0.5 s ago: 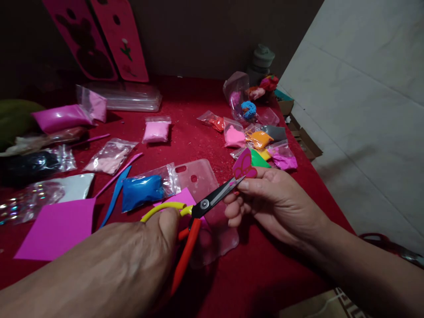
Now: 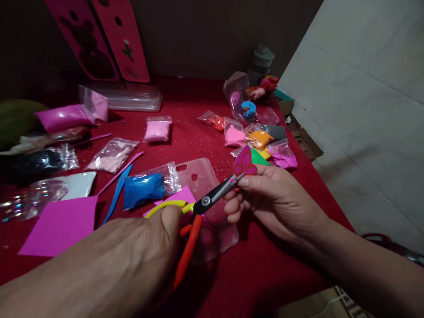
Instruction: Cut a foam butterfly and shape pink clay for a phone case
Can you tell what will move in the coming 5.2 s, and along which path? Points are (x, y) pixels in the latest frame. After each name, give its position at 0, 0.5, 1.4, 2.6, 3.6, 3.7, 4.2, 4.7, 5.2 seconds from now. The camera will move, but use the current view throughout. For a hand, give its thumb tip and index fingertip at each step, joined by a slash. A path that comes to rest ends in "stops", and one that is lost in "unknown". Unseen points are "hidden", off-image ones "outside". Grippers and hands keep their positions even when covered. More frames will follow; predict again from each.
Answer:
scissors with red and yellow handles: hidden (167, 146) (209, 163) (189, 160) (181, 159) (182, 160) (188, 161) (180, 155) (184, 155)
pink and orange foam butterfly: (244, 164) (251, 164) (228, 200) (231, 192) (229, 184) (229, 184) (229, 197) (228, 199) (226, 199)
right hand: (233, 183)/(236, 190) (241, 181)/(237, 191) (226, 226)/(225, 235) (222, 206)/(222, 209) (225, 196)/(230, 215) (224, 194)/(227, 215) (217, 208)/(222, 214) (218, 206)/(222, 211) (215, 208)/(223, 211)

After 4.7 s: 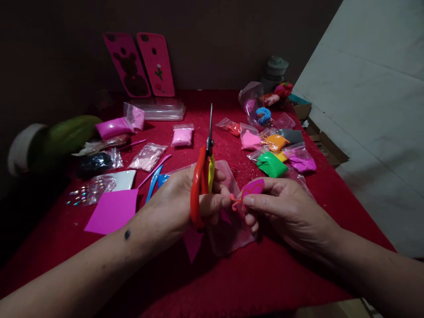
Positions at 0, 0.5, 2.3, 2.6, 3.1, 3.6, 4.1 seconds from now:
scissors with red and yellow handles: (208, 154) (211, 153) hidden (229, 196) stops
pink and orange foam butterfly: (248, 193) (246, 193) (279, 162) (290, 156) (283, 162) stops
right hand: (239, 199)/(242, 205) (236, 200)/(243, 205) (268, 168)/(275, 172) (277, 162)/(279, 165) (270, 172)/(270, 171) stops

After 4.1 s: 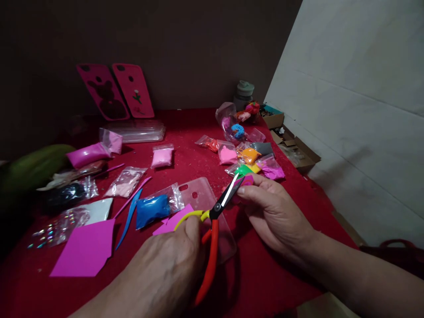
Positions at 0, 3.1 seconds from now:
scissors with red and yellow handles: (213, 215) (205, 220)
pink and orange foam butterfly: (246, 182) (237, 185)
left hand: (186, 246)/(195, 250) (178, 257)/(187, 252)

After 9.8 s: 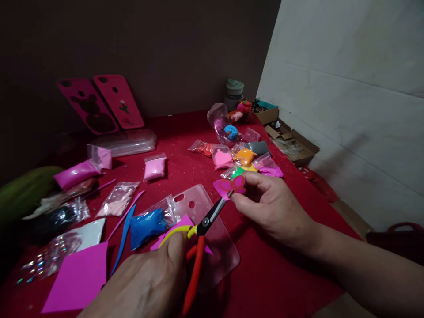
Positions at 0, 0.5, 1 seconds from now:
pink and orange foam butterfly: (229, 187) (231, 186) (236, 195)
right hand: (232, 195)/(232, 199) (230, 197)/(236, 203) (239, 184)/(243, 200)

